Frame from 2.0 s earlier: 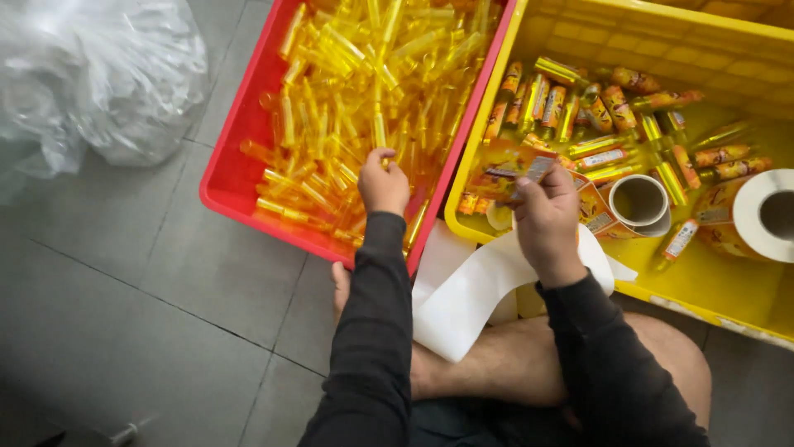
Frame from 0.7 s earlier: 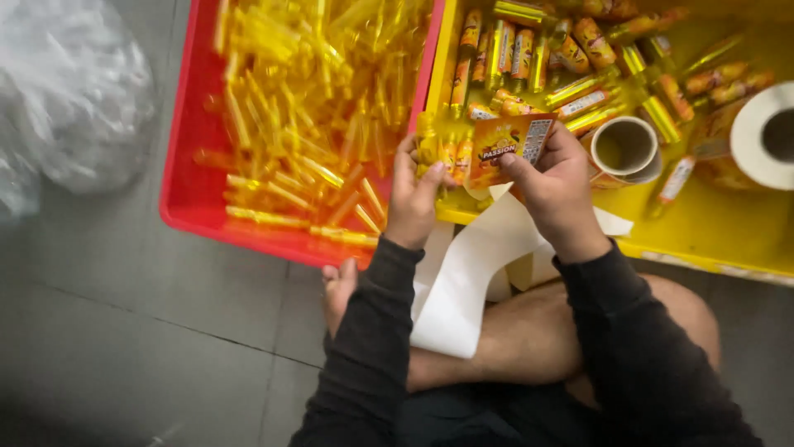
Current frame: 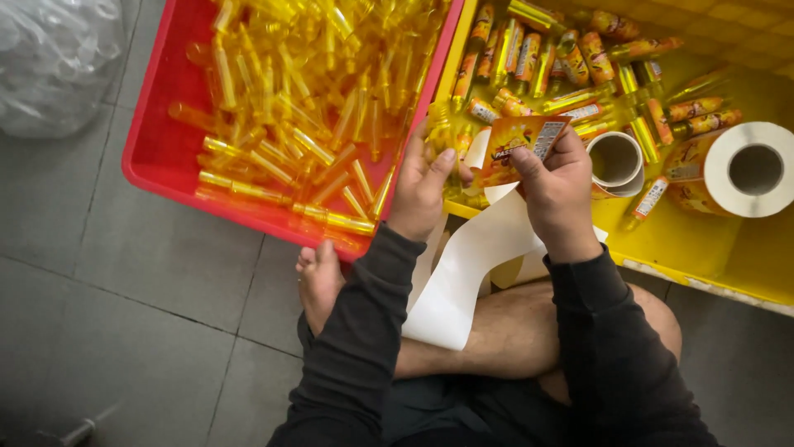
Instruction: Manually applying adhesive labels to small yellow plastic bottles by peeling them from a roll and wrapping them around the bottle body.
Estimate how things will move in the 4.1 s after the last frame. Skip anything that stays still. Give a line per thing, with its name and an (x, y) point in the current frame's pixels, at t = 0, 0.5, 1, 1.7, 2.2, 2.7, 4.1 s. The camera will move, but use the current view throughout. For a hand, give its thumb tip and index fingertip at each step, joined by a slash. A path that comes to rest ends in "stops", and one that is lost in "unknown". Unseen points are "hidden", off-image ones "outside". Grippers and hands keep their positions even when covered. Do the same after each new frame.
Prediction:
orange adhesive label: (521, 147) (508, 157) (495, 163) (492, 162) (493, 161) (495, 160) (468, 173)
left hand: (445, 152)/(431, 114) (445, 151)/(443, 117) (445, 154)/(450, 117) (450, 156)/(455, 118) (453, 158)/(458, 118) (471, 171)/(465, 123) (458, 179)/(456, 128)
right hand: (522, 154)/(533, 132) (513, 160)/(520, 143) (492, 163)/(503, 148) (489, 164)/(502, 146) (492, 164)/(503, 146) (492, 164)/(501, 149) (730, 424)/(687, 311)

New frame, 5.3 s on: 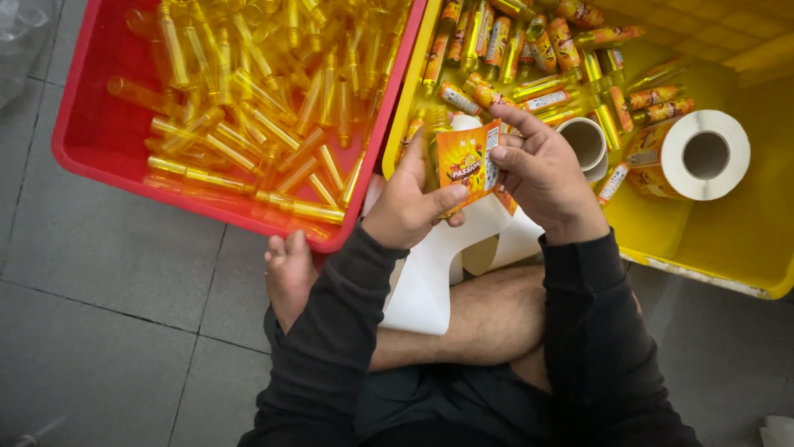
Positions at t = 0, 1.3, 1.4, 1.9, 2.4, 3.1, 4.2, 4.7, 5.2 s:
yellow plastic bottle: (435, 147) (431, 138) (428, 140) (426, 138) (431, 130) (451, 141) (465, 155) (467, 152) (466, 148)
left hand: (465, 197)/(445, 119) (462, 182)/(430, 107) (459, 169)/(436, 109) (462, 172)/(438, 113) (447, 154)/(441, 106) (457, 164)/(458, 124) (458, 174)/(466, 140) (456, 169)/(463, 134) (453, 162)/(464, 132)
right hand: (489, 152)/(489, 104) (488, 140)/(495, 94) (495, 139)/(503, 96) (484, 142)/(495, 99) (491, 139)/(501, 96) (500, 134)/(519, 89) (495, 134)/(515, 97) (493, 137)/(513, 104) (487, 133)/(509, 103)

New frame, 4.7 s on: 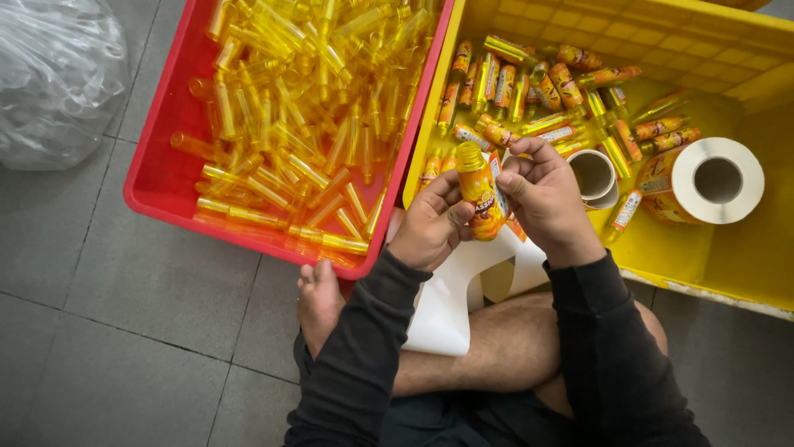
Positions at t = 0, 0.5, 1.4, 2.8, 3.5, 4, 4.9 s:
yellow plastic bottle: (478, 190) (476, 186) (474, 176) (454, 187) (457, 187) (428, 174) (422, 184)
orange adhesive label: (483, 195) (481, 194) (475, 185) (456, 192) (460, 191) (429, 178) (426, 197)
left hand: (468, 206)/(473, 175) (465, 200)/(474, 173) (460, 186)/(467, 168) (457, 191)/(458, 166) (472, 203)/(468, 169) (435, 164)/(441, 164) (410, 158)/(428, 165)
right hand: (500, 176)/(515, 146) (493, 172)/(511, 145) (489, 167)/(508, 147) (456, 191)/(475, 156) (468, 183)/(466, 164) (444, 210)/(452, 169) (444, 222)/(445, 170)

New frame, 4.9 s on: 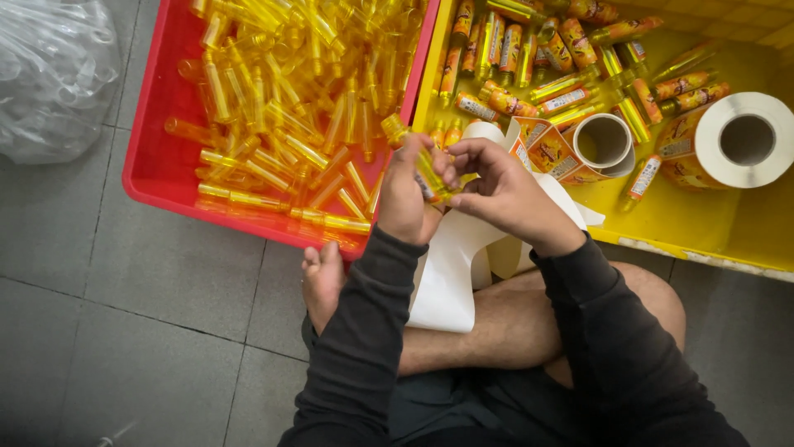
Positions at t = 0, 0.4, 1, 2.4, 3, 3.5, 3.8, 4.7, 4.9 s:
yellow plastic bottle: (419, 164) (425, 156) (401, 157) (482, 391) outside (456, 113) (517, 106) stops
orange adhesive label: (424, 178) (426, 158) (396, 157) (479, 419) outside (461, 121) (518, 111) stops
white label backing strip: (457, 248) (457, 248) (457, 248) (457, 248) (457, 248) (457, 248) (533, 239) (540, 220) (534, 224)
orange adhesive label: hidden hidden hidden hidden hidden (502, 203) (502, 203) (513, 191) (510, 189)
left hand: (406, 136)/(426, 143) (459, 168)/(437, 132) (417, 147)/(409, 139) outside/(527, 436) unknown
right hand: (443, 204)/(444, 148) (451, 191)/(456, 141) (459, 177)/(456, 141) (427, 401)/(405, 374) (451, 383)/(440, 370) (453, 348)/(444, 347) (580, 234)/(584, 230) (572, 217)/(575, 220) (569, 215)/(572, 219)

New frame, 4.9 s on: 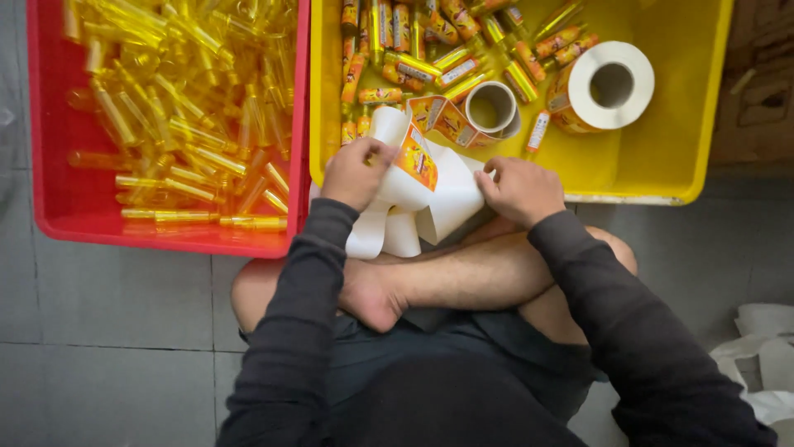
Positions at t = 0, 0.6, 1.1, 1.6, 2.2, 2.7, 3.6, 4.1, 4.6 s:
small label roll: (490, 108) (490, 108) (441, 136) (529, 120) (517, 132) stops
white label backing strip: (447, 189) (405, 219) (326, 301) (311, 312) (345, 295) (370, 297) (439, 198) (452, 185) (454, 175)
orange adhesive label: (416, 159) (366, 308) (289, 378) (300, 374) (340, 344) (386, 319) (413, 217) (414, 196) (413, 207)
left hand: (393, 153)/(386, 156) (346, 340)/(349, 307) (260, 422)/(266, 408) (254, 418)/(257, 401) (315, 370)/(329, 344) (354, 334)/(349, 300) (379, 237)/(380, 230) (389, 227)/(378, 211) (396, 239)/(387, 219)
right hand: (480, 172)/(492, 175) (499, 167)/(512, 148) (457, 123)/(457, 100) (555, 118)/(572, 125) (413, 257)/(394, 220) (400, 286)/(400, 272) (430, 241)/(451, 221) (430, 233)/(457, 211) (399, 239)/(404, 230)

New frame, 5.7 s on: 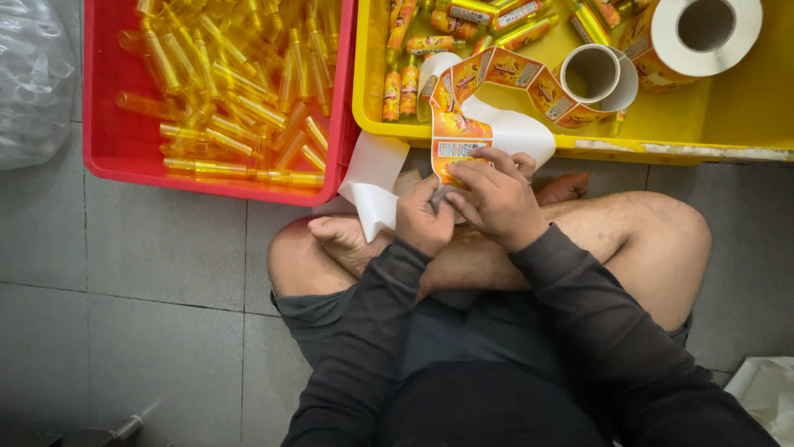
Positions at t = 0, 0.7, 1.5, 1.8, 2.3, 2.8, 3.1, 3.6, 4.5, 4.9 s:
white label backing strip: (509, 132) (509, 131) (477, 164) (485, 130) stops
orange adhesive label: (460, 160) (461, 157) (522, 184) (415, 217) (314, 186) (360, 181) (406, 172) (467, 159) (442, 168) (440, 167)
yellow plastic bottle: hidden hidden hidden hidden hidden hidden (233, 105) (317, 159) (396, 159) (396, 159)
left hand: (449, 200)/(452, 187) (441, 197)/(449, 187) (475, 248)/(441, 192) (406, 242)/(354, 193) (304, 216)/(283, 145) (300, 109)/(284, 107) (273, 118)/(256, 112) (328, 164)/(308, 145) (401, 174)/(379, 143) (397, 168)/(390, 141)
right hand: (445, 191)/(449, 169) (465, 176)/(456, 174) (524, 231)/(509, 210) (427, 250)/(455, 198) (342, 179)/(343, 172) (371, 186)/(372, 172) (417, 178)/(418, 164) (465, 175)/(482, 149) (440, 176)/(454, 150) (439, 172)/(453, 149)

